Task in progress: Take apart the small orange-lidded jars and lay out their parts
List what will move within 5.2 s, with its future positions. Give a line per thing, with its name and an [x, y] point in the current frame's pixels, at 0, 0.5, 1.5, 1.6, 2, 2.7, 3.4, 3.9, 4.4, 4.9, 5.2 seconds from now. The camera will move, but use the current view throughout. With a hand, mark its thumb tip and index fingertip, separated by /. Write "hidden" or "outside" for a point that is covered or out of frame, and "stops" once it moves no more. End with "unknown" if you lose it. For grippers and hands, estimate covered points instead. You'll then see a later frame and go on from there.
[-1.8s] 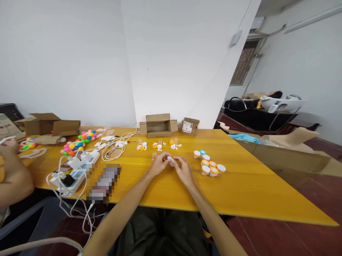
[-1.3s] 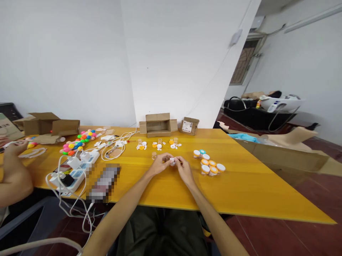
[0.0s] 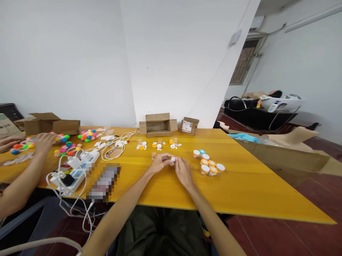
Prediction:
left hand: [175, 161]/[175, 160] [174, 161]/[174, 159] [160, 156]/[164, 157] [160, 157]/[164, 159] [162, 156]/[166, 155] [172, 159]/[174, 158] [176, 162]/[177, 161] [175, 163]/[177, 160] [172, 159]/[175, 159] [160, 155]/[164, 157] [158, 156]/[164, 158]
right hand: [175, 158]/[173, 164] [175, 158]/[173, 165] [175, 157]/[174, 165] [175, 157]/[175, 165] [174, 158]/[172, 164] [174, 158]/[170, 159] [175, 157]/[171, 164] [175, 157]/[171, 164] [175, 156]/[174, 165] [167, 164]/[166, 167] [166, 167]/[163, 167]

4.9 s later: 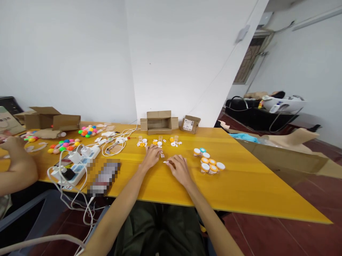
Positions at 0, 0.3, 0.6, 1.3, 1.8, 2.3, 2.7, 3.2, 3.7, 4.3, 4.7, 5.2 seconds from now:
small white plastic piece: [166, 163] [164, 164] [165, 163] [164, 161] [160, 154] [160, 154] [160, 154] hidden hidden hidden hidden hidden
left hand: [160, 152]/[164, 154] [159, 153]/[164, 155] [157, 154]/[163, 154] [165, 161]/[166, 153] [161, 156]/[163, 150] [161, 156]/[163, 151] [161, 157]/[165, 151] [170, 162]/[173, 158] stops
right hand: [167, 161]/[165, 164] [166, 164]/[163, 164] [172, 163]/[166, 158] [172, 162]/[169, 157] [171, 163]/[168, 157] [171, 163]/[167, 158] [169, 162]/[168, 156] stops

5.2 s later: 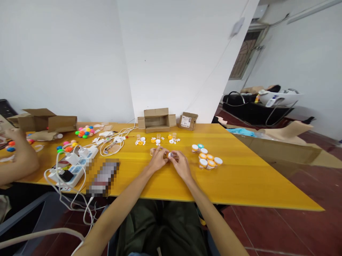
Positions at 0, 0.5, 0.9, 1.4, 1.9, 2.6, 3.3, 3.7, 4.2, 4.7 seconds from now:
orange and white jar lid: [169, 156] [168, 154] [166, 152] [161, 145] [164, 146] [163, 146] [169, 153] stops
left hand: [167, 158]/[171, 155] [167, 159]/[170, 154] [167, 156]/[167, 150] [162, 147]/[162, 142] [165, 149]/[165, 143] [165, 149]/[165, 143] [171, 156]/[172, 151] [171, 158]/[173, 154] [169, 161]/[174, 156] [169, 161]/[173, 157]
right hand: [169, 155]/[169, 154] [170, 153]/[169, 153] [174, 150]/[174, 152] [173, 153]/[173, 154] [180, 149]/[176, 153] [170, 159]/[165, 159] [174, 153]/[170, 153] [172, 155]/[169, 155] [172, 157]/[169, 157] [172, 157]/[170, 158]

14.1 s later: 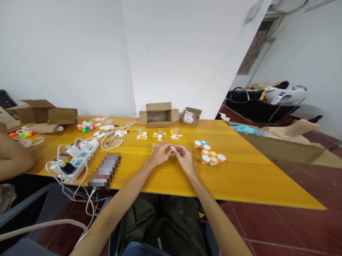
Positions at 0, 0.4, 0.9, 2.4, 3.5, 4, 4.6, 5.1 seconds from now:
orange and white jar lid: [173, 149] [172, 149] [172, 149] [172, 149] [171, 148] [171, 148] [168, 146] [162, 148]
left hand: [172, 150]/[175, 149] [172, 150]/[174, 152] [172, 150]/[174, 152] [174, 149]/[174, 152] [164, 150]/[166, 152] [163, 146]/[165, 147] [159, 139]/[161, 143] [155, 135]/[159, 138]
right hand: [173, 149]/[172, 149] [173, 149]/[172, 149] [173, 149]/[172, 150] [174, 148]/[172, 149] [168, 157]/[167, 159] [174, 149]/[171, 148] [165, 143]/[163, 147] [154, 152]/[156, 146]

